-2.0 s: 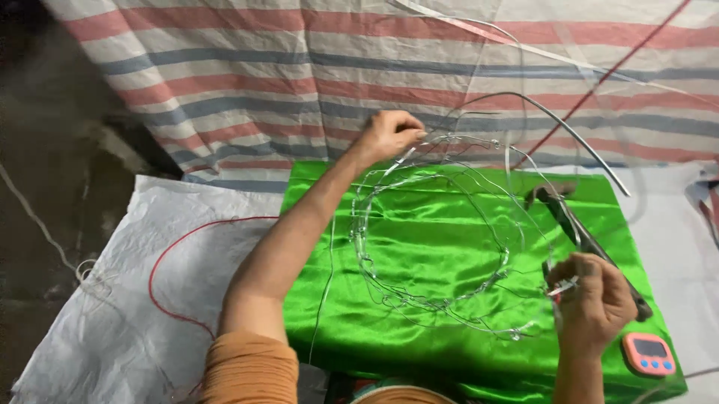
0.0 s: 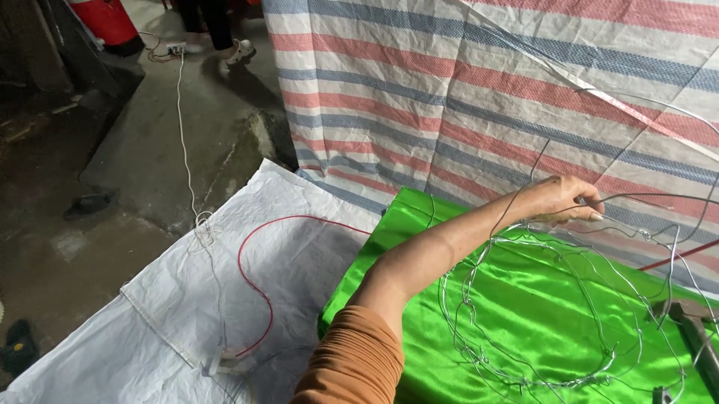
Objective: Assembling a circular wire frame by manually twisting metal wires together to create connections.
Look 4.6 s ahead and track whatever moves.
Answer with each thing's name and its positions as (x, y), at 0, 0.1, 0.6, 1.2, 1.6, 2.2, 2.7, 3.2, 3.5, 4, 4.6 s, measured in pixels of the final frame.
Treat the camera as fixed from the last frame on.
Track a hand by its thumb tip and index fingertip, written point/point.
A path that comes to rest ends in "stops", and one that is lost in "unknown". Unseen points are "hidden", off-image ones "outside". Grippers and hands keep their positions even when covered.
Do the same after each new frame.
circular silver wire frame: (562, 305) (560, 303) (565, 312) (580, 326) (565, 314) (565, 318) (558, 317) stops
left hand: (598, 218)/(598, 215) (599, 217)/(597, 213) (601, 219)/(597, 216) (607, 217)/(613, 215) (587, 213)/(591, 207) (588, 215)/(590, 213) (588, 215)/(591, 213) (589, 209)/(585, 214) (585, 216)/(584, 216) (584, 212)/(585, 213) (572, 212)/(578, 210)

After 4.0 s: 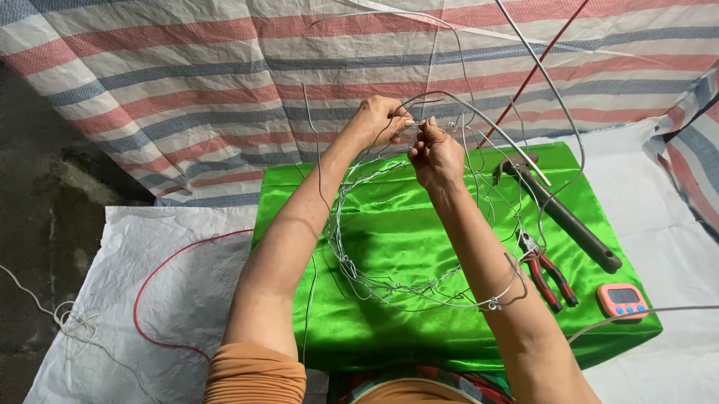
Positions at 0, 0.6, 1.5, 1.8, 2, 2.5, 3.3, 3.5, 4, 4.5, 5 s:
left hand: (409, 121)/(411, 121) (402, 125)/(406, 121) (396, 129)/(399, 128) (398, 130)/(399, 130) (396, 130)/(398, 130) (398, 130)/(399, 130) (406, 125)/(403, 139) (406, 125)/(405, 138) (404, 140)/(399, 129) (403, 133)/(399, 140) (407, 138)/(399, 145)
right hand: (428, 117)/(422, 127) (409, 137)/(412, 128) (412, 129)/(413, 129) (412, 130)/(412, 130) (412, 129)/(413, 131) (410, 130)/(410, 133) (408, 133)/(409, 136) stops

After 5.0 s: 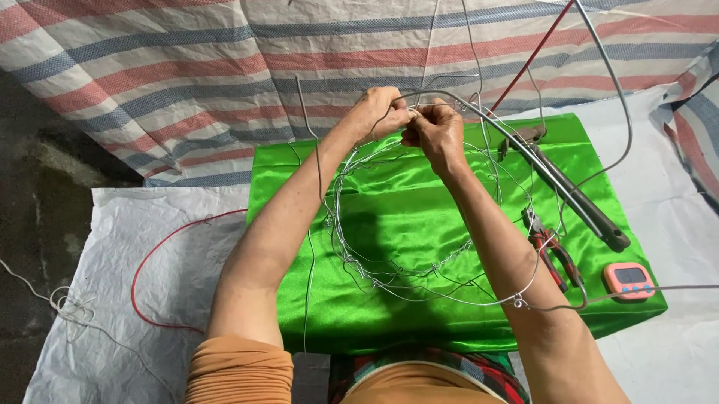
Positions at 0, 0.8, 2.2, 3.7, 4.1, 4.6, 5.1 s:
left hand: (409, 113)/(400, 120) (404, 114)/(397, 112) (414, 94)/(404, 102) (393, 92)/(385, 101) (421, 99)/(424, 84) (363, 52)/(363, 68) (370, 74)/(375, 52)
right hand: (411, 110)/(412, 114) (405, 115)/(408, 117) (419, 94)/(410, 108) (402, 99)/(392, 102) (392, 111)/(391, 112) (398, 97)/(394, 107) (405, 96)/(397, 106)

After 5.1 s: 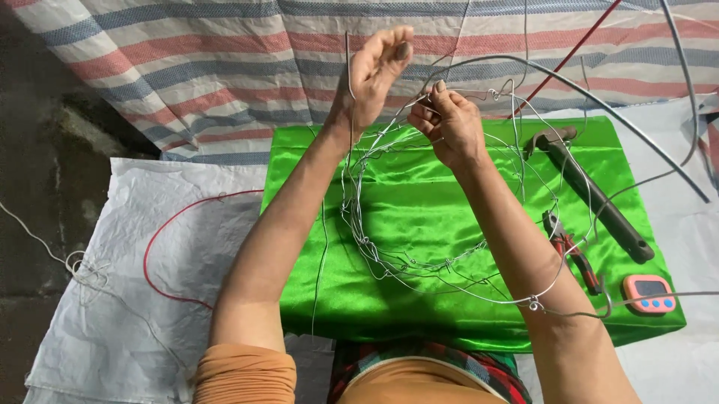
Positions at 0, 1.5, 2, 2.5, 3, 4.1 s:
left hand: (405, 55)/(412, 33) (375, 151)/(369, 148) (375, 156)/(374, 153) (366, 168)/(368, 168) (352, 155)/(364, 158) (358, 161)/(361, 146)
right hand: (436, 82)/(426, 93) (377, 135)/(373, 130) (372, 133)/(375, 128) (379, 127)/(384, 129) (380, 127)/(385, 131) (382, 131)/(385, 121)

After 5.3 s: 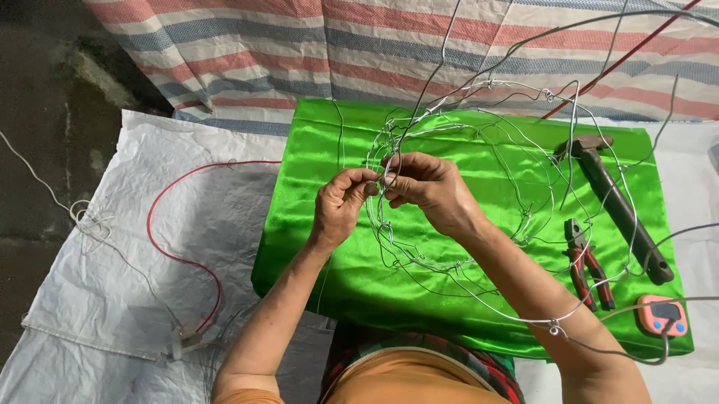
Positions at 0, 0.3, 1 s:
left hand: (373, 184)/(376, 179) (368, 171)/(371, 162) (379, 138)/(384, 120)

